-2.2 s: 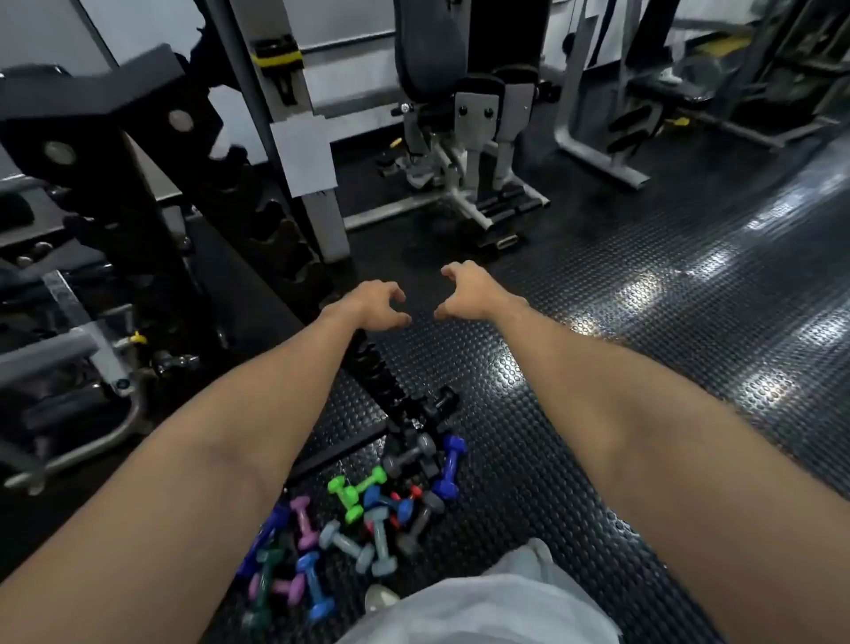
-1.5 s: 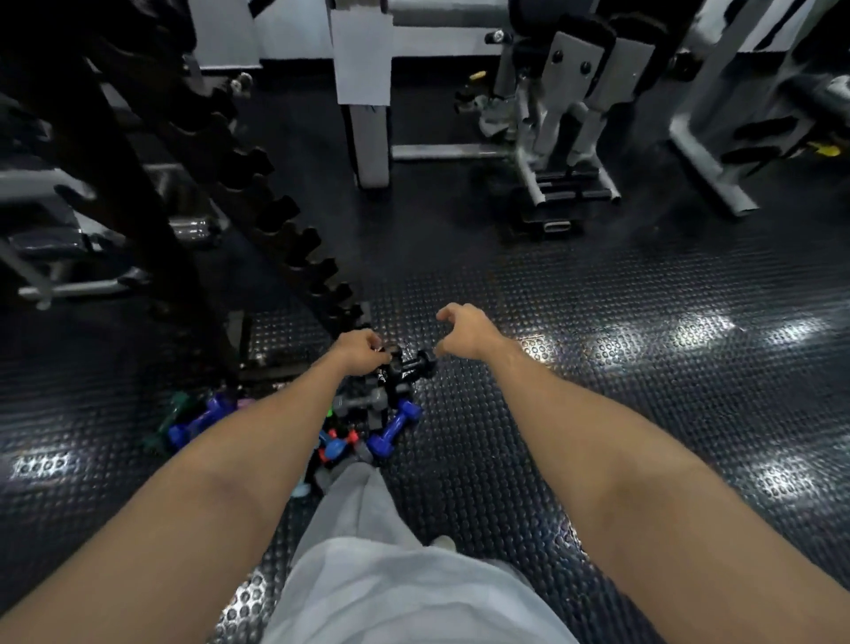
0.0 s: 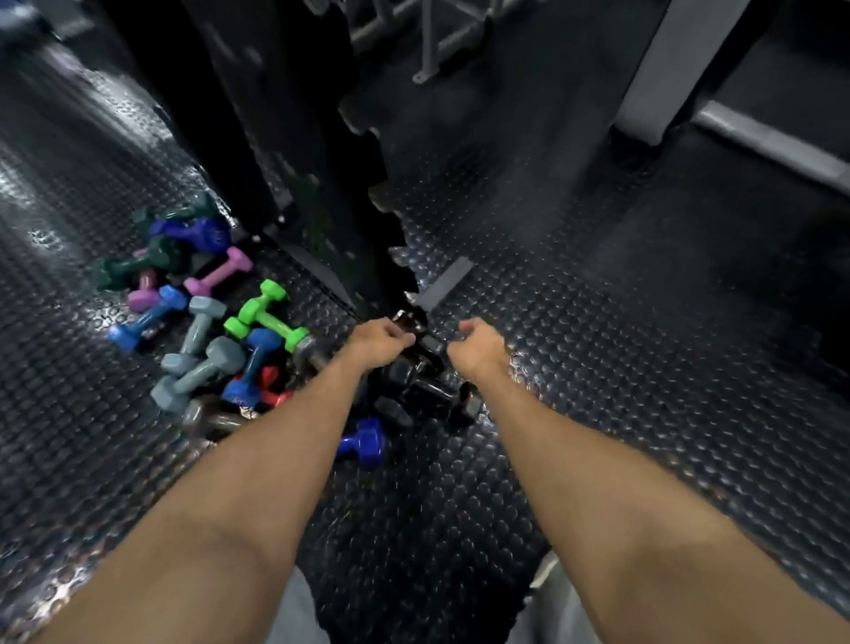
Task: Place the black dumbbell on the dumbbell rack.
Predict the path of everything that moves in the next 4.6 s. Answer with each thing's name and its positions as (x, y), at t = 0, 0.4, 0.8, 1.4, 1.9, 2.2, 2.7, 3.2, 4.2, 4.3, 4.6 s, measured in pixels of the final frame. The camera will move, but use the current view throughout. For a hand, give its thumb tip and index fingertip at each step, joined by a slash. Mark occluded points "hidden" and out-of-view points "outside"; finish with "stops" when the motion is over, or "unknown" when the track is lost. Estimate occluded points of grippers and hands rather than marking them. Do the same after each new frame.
black dumbbell: (436, 392) (436, 392) (436, 392) (433, 386) (444, 356) (424, 317) (396, 288) (385, 280) stops
left hand: (415, 338)/(402, 342) (405, 340)/(386, 347) (406, 341)/(386, 343) (408, 346)/(393, 358) (392, 330)/(395, 346) (363, 305)/(363, 312) (329, 295)/(325, 300) (323, 291)/(329, 291) (349, 350)/(353, 350) (369, 359)/(368, 360) (369, 381)/(370, 384)
right hand: (453, 345)/(456, 325) (450, 363)/(456, 346) (466, 383)/(479, 364) (454, 380)/(467, 396) (472, 339)/(494, 334) (468, 290)/(474, 290) (457, 231)/(448, 246) (449, 212)/(439, 222) (463, 280)/(457, 289) (453, 298)/(450, 305) (456, 322)/(458, 320)

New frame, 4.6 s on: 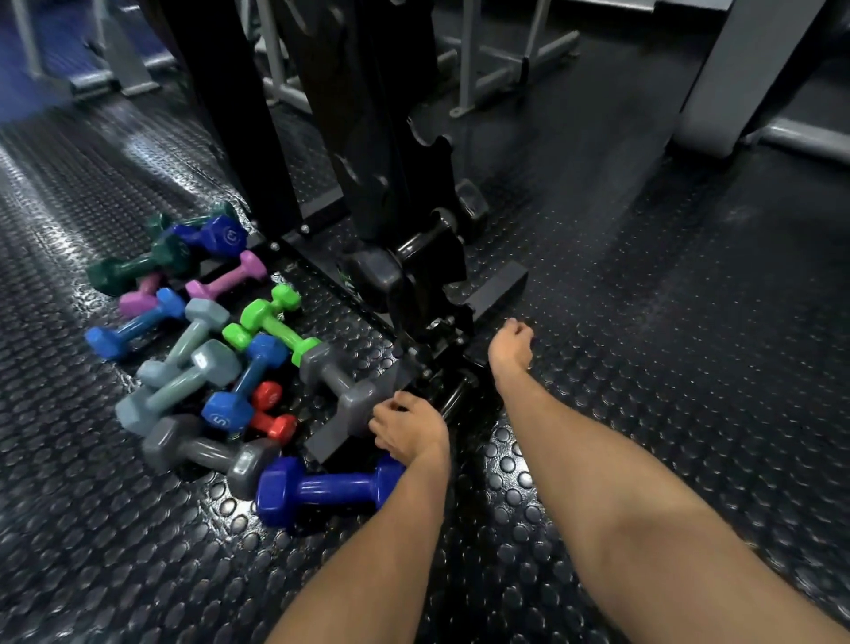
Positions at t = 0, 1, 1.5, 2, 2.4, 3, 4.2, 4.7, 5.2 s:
black dumbbell: (454, 396) (473, 415) (473, 418) (489, 386) hidden hidden outside outside outside
left hand: (395, 394)/(397, 403) (430, 406)/(423, 406) (441, 407)/(408, 420) (442, 363)/(413, 375) outside unknown
right hand: (513, 324)/(514, 325) (492, 410)/(527, 389) (492, 369)/(515, 393) (527, 324)/(549, 373) outside unknown

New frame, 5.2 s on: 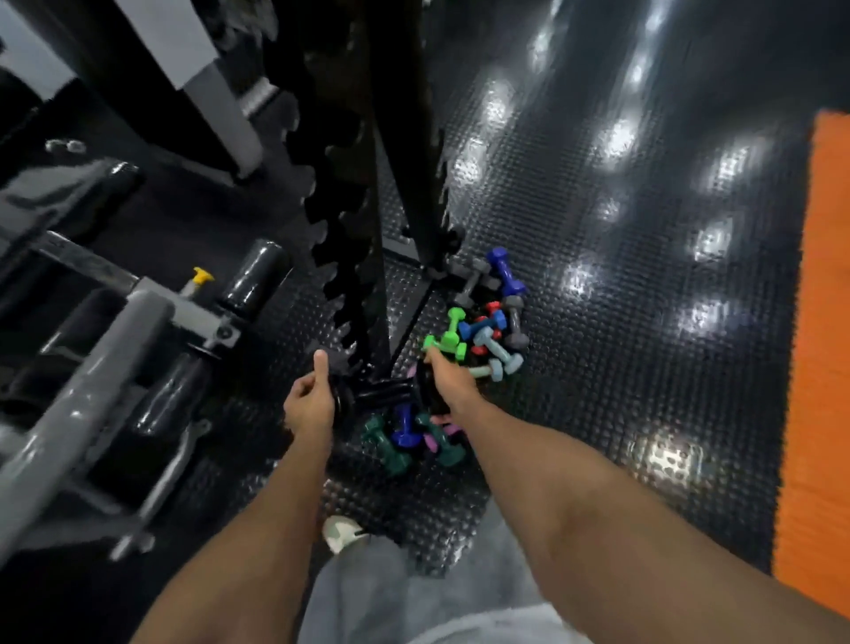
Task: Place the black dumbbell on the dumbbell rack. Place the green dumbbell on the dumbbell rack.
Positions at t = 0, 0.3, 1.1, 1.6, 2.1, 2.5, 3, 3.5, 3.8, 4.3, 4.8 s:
black dumbbell: (382, 393) (353, 404) (355, 382) (358, 372) (358, 365) (362, 358) stops
left hand: (315, 355)/(330, 383) (309, 361)/(315, 388) (313, 357)/(332, 363) (311, 342)/(334, 348) (315, 334)/(337, 344) (322, 322)/(331, 332) (342, 328)/(344, 332) (332, 346)/(333, 348) (346, 370)/(347, 371) (387, 384)/(380, 384) (375, 397)/(370, 406)
right hand: (425, 350)/(425, 378) (398, 379)/(395, 396) (400, 370)/(394, 373) (401, 361)/(395, 367) (401, 355)/(398, 364) (397, 353)/(399, 363) (399, 349)/(398, 359) (403, 348)/(415, 343) (432, 374)/(434, 365) (430, 401)/(433, 396) (414, 425)/(421, 429)

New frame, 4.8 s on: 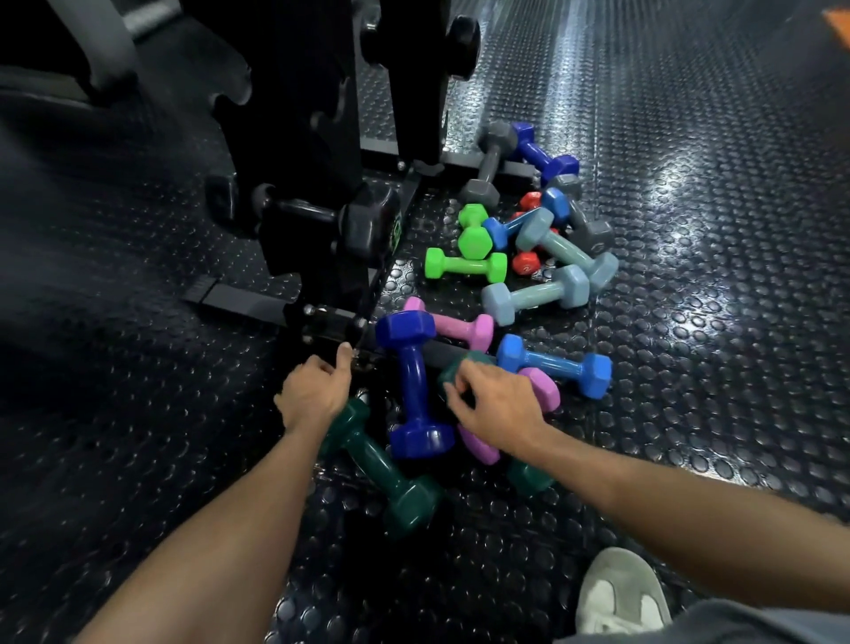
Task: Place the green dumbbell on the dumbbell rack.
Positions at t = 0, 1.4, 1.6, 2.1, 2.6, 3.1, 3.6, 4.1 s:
dark green dumbbell: (377, 466) (274, 358) (244, 257) (255, 64) (249, 74) (280, 80) stops
left hand: (345, 345)/(334, 376) (263, 309)/(251, 345) (212, 193)/(212, 252) outside/(177, 29) outside/(154, 34) outside/(212, 71) (152, 97)/(212, 150) (315, 287)/(309, 305)
right hand: (448, 388)/(467, 391) (310, 430)/(325, 339) (284, 346)/(305, 236) (305, 134)/outside (309, 153)/(336, 2) (308, 45)/(387, 13) (446, 52)/(434, 114) (464, 278)/(471, 304)

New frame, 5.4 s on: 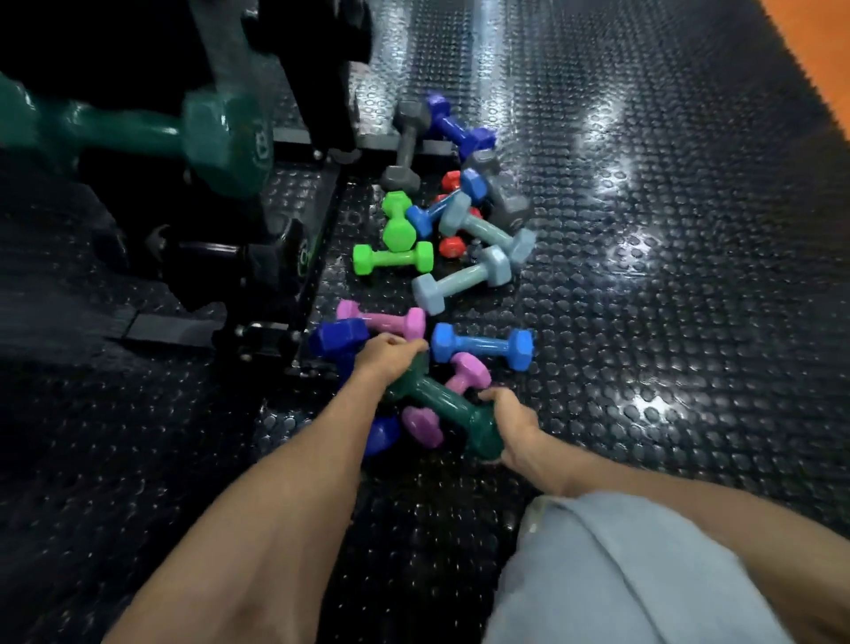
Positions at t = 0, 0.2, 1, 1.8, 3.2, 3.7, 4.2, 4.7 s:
dark green dumbbell: (445, 402) (542, 300) hidden hidden outside outside outside outside
left hand: (427, 341)/(414, 350) (435, 302)/(422, 321) unknown
right hand: (477, 398)/(475, 408) (513, 349)/(513, 367) unknown

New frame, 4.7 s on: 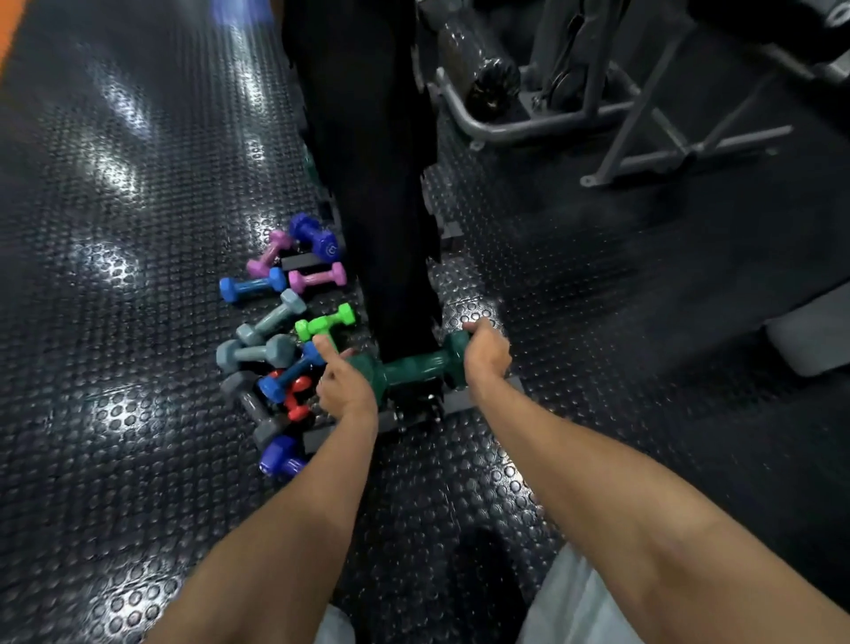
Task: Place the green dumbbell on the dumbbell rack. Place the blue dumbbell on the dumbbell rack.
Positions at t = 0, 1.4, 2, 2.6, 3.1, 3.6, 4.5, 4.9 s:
dark green dumbbell: (414, 369) (403, 340) stops
dark blue dumbbell: (286, 461) (286, 461) (286, 461) (286, 461) (306, 473) (315, 467) (324, 417) (331, 342)
left hand: (314, 339)/(349, 356) (88, 420)/(81, 480) (71, 460)/(77, 470) (262, 445)/(261, 447) (288, 436)/(263, 441) (295, 430)/(277, 447) (264, 377)/(291, 386) (266, 293)/(286, 298)
right hand: (479, 325)/(459, 323) (207, 467)/(258, 409) (108, 555)/(157, 517) (300, 472)/(315, 467) (337, 471)/(353, 479) (341, 462)/(357, 479) (366, 400)/(390, 402) (401, 322)/(413, 331)

